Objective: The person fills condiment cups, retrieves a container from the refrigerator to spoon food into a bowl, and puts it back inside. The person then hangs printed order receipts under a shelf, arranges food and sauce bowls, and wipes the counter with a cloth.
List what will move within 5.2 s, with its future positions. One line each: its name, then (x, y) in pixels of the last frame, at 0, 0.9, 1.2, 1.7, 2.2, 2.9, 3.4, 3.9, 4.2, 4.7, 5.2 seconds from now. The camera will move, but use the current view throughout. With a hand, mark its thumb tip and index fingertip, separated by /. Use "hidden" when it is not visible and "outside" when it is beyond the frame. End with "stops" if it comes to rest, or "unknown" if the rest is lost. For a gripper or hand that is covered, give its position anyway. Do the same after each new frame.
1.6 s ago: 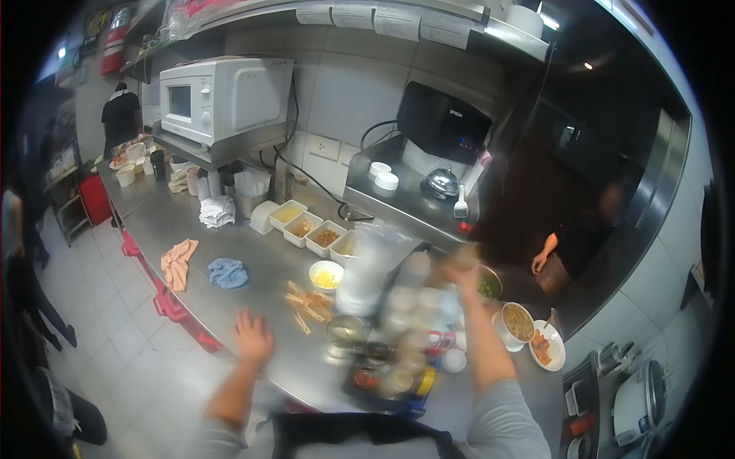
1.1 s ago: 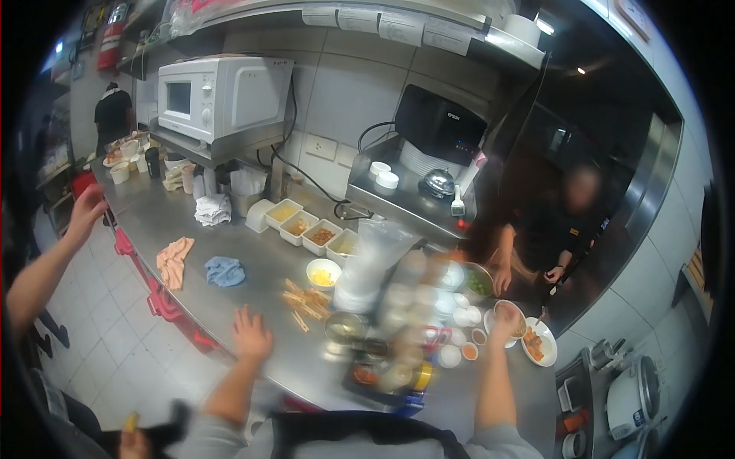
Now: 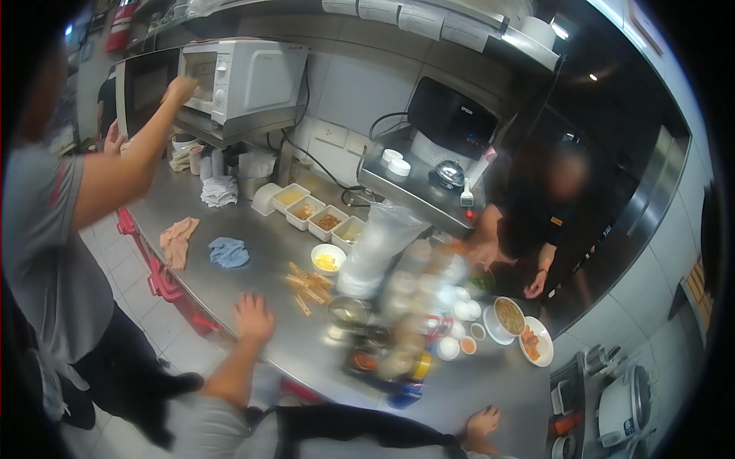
stack of small white sauce cups: (448, 348) (448, 348) (448, 348) (448, 348) (448, 348) (448, 348) (448, 348) (448, 348) (446, 348) (449, 354) (458, 328)
right hand: (484, 411)/(493, 407) (484, 412)/(493, 407) (484, 411)/(493, 407) (485, 412)/(493, 407) (485, 412)/(493, 407) (483, 412)/(491, 408) (487, 400)/(492, 397) (455, 318)/(460, 312) (450, 338)/(453, 334) (444, 355)/(453, 353) (455, 329)/(460, 329)

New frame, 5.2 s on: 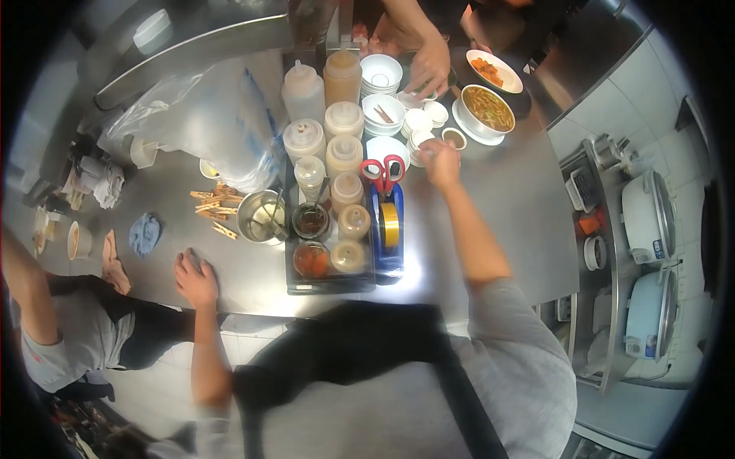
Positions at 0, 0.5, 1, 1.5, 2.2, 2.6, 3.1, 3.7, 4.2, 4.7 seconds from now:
large squeeze bottle of brown sauce: (342, 76) (342, 76) (342, 76) (342, 76) (342, 76) (385, 58) (529, 159) (521, 155) (524, 159) (514, 184)
right hand: (418, 154)/(425, 151) (413, 145)/(421, 142) (417, 139)/(423, 140) (432, 132)/(441, 125) (401, 114)/(405, 90) (366, 74)/(379, 54) (528, 175)/(522, 152) (512, 153)/(510, 150) (512, 152)/(510, 152) (507, 191)/(519, 166)

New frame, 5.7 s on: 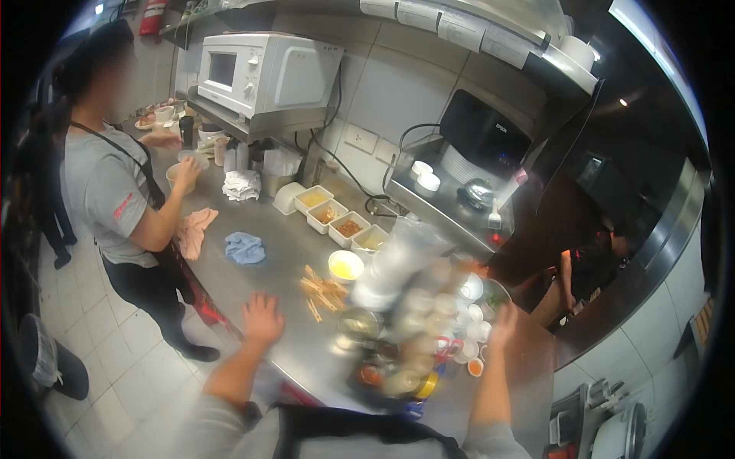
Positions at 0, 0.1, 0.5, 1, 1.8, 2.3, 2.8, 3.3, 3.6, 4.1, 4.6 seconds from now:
right hand: (500, 310)/(508, 304) (524, 343)/(532, 342) (493, 439)/(499, 441) (494, 438)/(501, 441) (494, 440)/(501, 442) (495, 438)/(503, 442) (489, 441)/(497, 441) (471, 396)/(497, 398) (466, 370)/(500, 377) (470, 363)/(501, 369) (476, 358)/(507, 363)

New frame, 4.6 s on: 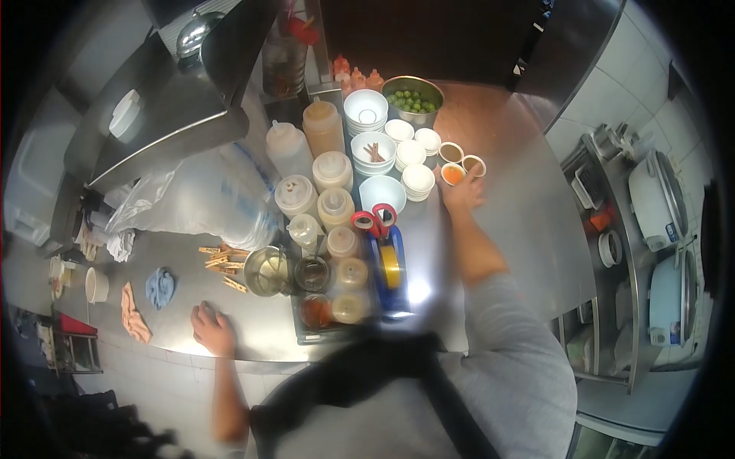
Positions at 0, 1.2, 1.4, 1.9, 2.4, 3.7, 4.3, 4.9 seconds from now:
small white sauce cup: (473, 166) (470, 142) stops
small white cup of orange sauce: (452, 174) (459, 159) stops
blue cloth: (160, 287) (160, 287) (160, 287) (160, 287) (160, 287) (364, 259) (468, 234) (454, 176)
left hand: (217, 315)/(201, 303) (216, 315)/(202, 304) (217, 314)/(202, 304) (218, 314)/(202, 304) (216, 318)/(198, 309) (199, 334)/(183, 309) (207, 314)/(194, 295) (208, 312)/(197, 294)
right hand: (439, 180)/(480, 165) (442, 167)/(479, 142) (443, 166)/(479, 140) (470, 168)/(497, 158) (515, 165)/(518, 170) (332, 314)/(329, 301) (460, 232)/(462, 221) (436, 178)/(436, 169)

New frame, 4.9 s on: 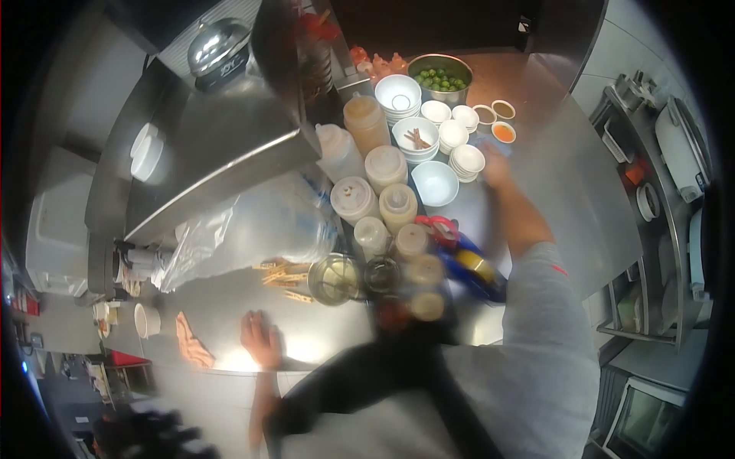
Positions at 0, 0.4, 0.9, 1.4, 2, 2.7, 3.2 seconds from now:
blue cloth: (494, 149) (551, 222) (477, 278) (381, 334) (279, 203) (318, 296) (310, 300)
left hand: (272, 329)/(259, 313) (272, 331)/(257, 315) (269, 333)/(253, 319) (258, 340)/(240, 328) (230, 348)/(209, 339) (206, 376)/(193, 371) (215, 354)/(209, 348)
right hand: (480, 155)/(478, 146) (545, 228)/(547, 219) (534, 338)/(539, 338) (313, 382)/(313, 371) (240, 247)/(238, 234) (279, 344)/(262, 341) (257, 348)/(242, 335)

